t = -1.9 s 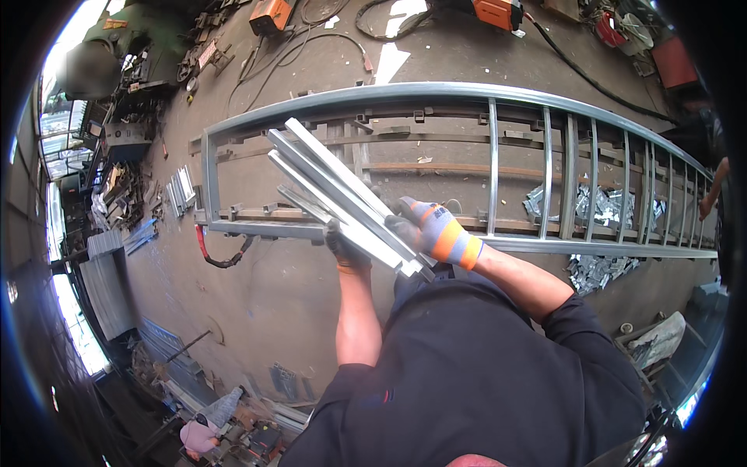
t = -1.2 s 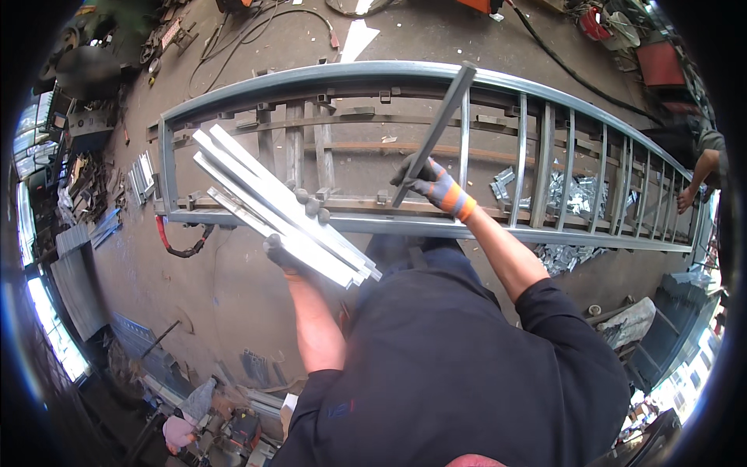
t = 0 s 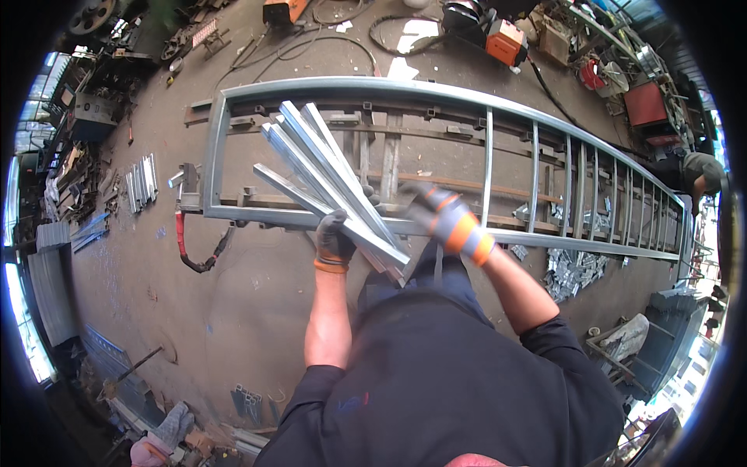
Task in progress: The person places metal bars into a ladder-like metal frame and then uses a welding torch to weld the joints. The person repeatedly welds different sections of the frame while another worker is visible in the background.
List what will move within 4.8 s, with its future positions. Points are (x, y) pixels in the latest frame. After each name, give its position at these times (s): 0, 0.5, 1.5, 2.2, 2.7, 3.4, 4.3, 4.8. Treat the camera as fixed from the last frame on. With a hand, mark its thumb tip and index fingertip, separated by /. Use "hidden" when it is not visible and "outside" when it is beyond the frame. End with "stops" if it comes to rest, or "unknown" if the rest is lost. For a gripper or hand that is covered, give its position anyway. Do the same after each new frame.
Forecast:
bundle of metal bars: (333, 187) (330, 197) (317, 179) (263, 151) (252, 175) (247, 182) (234, 163) (193, 171)
square metal bar: hidden (382, 126) (431, 165) (434, 154) stops
square metal bar: hidden hidden hidden (285, 126) (416, 136) (375, 158) (370, 147) (370, 147)
square metal bar: hidden hidden hidden hidden hidden hidden (364, 127) (354, 153)
left hand: (340, 213)/(358, 182) (318, 197)/(344, 183) (302, 177)/(323, 164) (258, 165)/(310, 149) (243, 181)/(270, 164) (237, 188)/(262, 169) (223, 167)/(248, 152) (192, 179)/(211, 165)
right hand: (407, 213)/(408, 193) (410, 190)/(404, 182) (420, 188)/(426, 198) (302, 191)/(309, 187) (381, 172)/(388, 158) (364, 192)/(379, 191) (318, 163)/(323, 151) (334, 172)/(337, 172)

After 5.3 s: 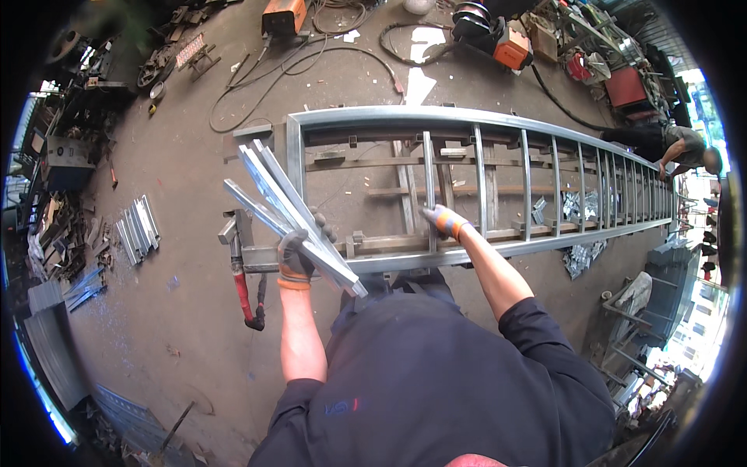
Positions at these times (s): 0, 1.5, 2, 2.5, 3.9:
bundle of metal bars: (294, 218) (260, 197) (266, 186) (271, 192) (271, 192)
square metal bar: hidden (436, 177) (386, 197) (367, 184) (342, 196)
left hand: (300, 235)/(314, 209) (254, 201)/(250, 195) (268, 209)/(255, 204) (321, 231)/(306, 213) (351, 191)/(334, 193)
right hand: (422, 218)/(424, 219) (408, 220)/(408, 211) (372, 226)/(369, 223) (355, 198)/(354, 211) (511, 195)/(516, 194)

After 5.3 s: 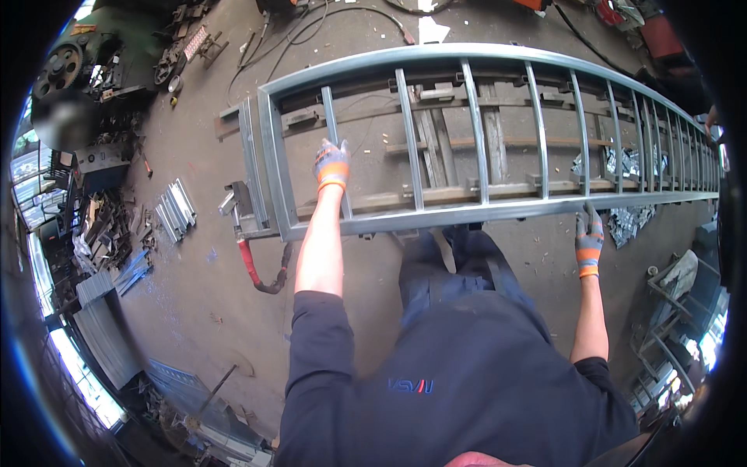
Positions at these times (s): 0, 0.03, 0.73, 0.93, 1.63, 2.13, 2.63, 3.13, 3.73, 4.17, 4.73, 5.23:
left hand: (345, 141)/(327, 145) (345, 141)/(327, 145) (341, 128)/(324, 133) (341, 129)/(323, 132) (343, 136)/(322, 139) (338, 129)/(324, 135) (346, 141)/(325, 142) (345, 134)/(327, 137) (345, 138)/(321, 138) (317, 178)/(311, 163) (331, 229)/(330, 209) (332, 228)/(329, 209)
right hand: (581, 215)/(587, 201) (579, 217)/(585, 203) (547, 231)/(554, 216) (540, 227)/(546, 211) (531, 189)/(534, 174) (519, 189)/(524, 171) (516, 187)/(523, 169) (517, 186)/(523, 169) (497, 180)/(500, 156) (361, 188)/(366, 172) (348, 189)/(353, 190) (350, 173)/(354, 179)

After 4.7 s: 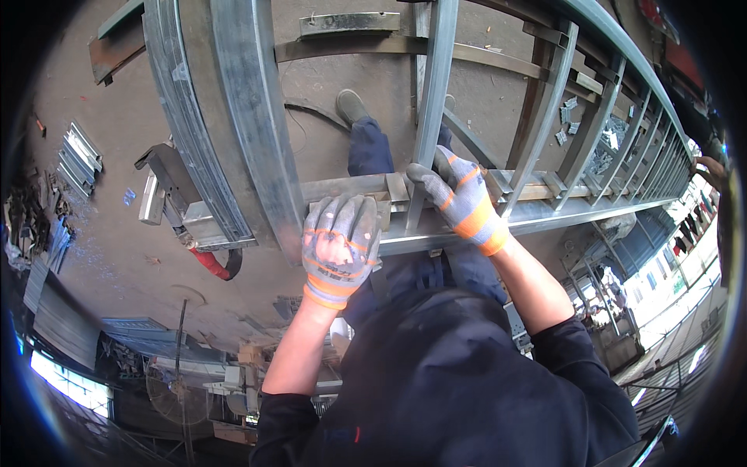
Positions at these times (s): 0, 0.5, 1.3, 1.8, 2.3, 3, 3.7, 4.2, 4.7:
welding torch with red hose: (163, 208) (163, 208) (163, 208) (163, 208) (163, 208) (365, 270) (345, 375) (350, 404) (303, 354)
left hand: (370, 231)/(372, 203) (370, 230)/(369, 202) (331, 177)/(322, 153) (214, 191)/(207, 163) (209, 177)/(213, 163) (326, 367)/(326, 361) (297, 199)/(333, 175) (289, 238)/(282, 206) (367, 208)/(394, 162)
right hand: (415, 177)/(413, 170) (418, 146)/(413, 148) (495, 201)/(496, 170) (433, 288)/(433, 279) (383, 321)/(391, 305) (320, 406)/(363, 414) (332, 411)/(340, 385) (321, 417)/(339, 397) (270, 387)/(305, 376)

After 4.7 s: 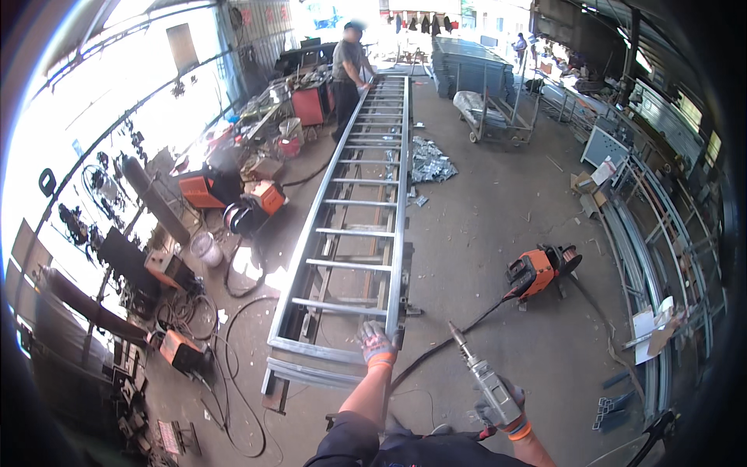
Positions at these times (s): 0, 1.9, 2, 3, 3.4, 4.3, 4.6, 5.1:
welding torch with red hose: (490, 383) (499, 390) (502, 391) (463, 401) (465, 399) (467, 408) stops
left hand: (396, 334)/(371, 321) (381, 374)/(375, 349) (380, 376)/(375, 351) (482, 446)/(487, 441) (488, 457)/(492, 449) outside/(494, 454) (482, 464)/(490, 452) (482, 462)/(486, 457)
right hand: (475, 406)/(482, 378) (493, 418)/(503, 392) (500, 420)/(509, 393) (437, 405)/(432, 380) (434, 401)/(421, 376) (426, 401)/(421, 389) (424, 398)/(417, 384) (425, 389)/(417, 385)

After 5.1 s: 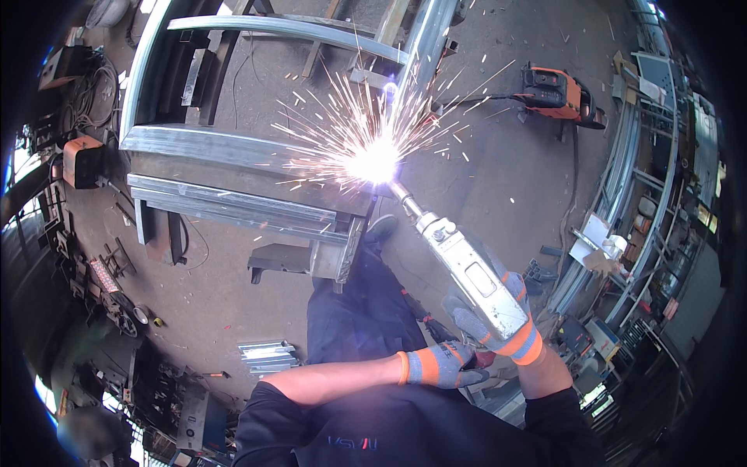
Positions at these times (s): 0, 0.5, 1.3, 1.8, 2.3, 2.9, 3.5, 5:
welding torch with red hose: (467, 270) (467, 274) (464, 283) (461, 288) (458, 293) (458, 298) (477, 286) (463, 136)
left hand: (473, 381)/(473, 363) (471, 382)/(474, 366) (468, 383)/(475, 361) (455, 380)/(472, 369) (457, 381)/(471, 369) (456, 381)/(469, 369) (471, 375)/(467, 361) unknown
right hand: (468, 306)/(447, 274) (453, 315)/(450, 275) (450, 319)/(448, 287) (449, 324)/(441, 306) (448, 325)/(442, 305) (447, 327)/(443, 306) (462, 323)/(467, 295) (408, 130)/(364, 121)

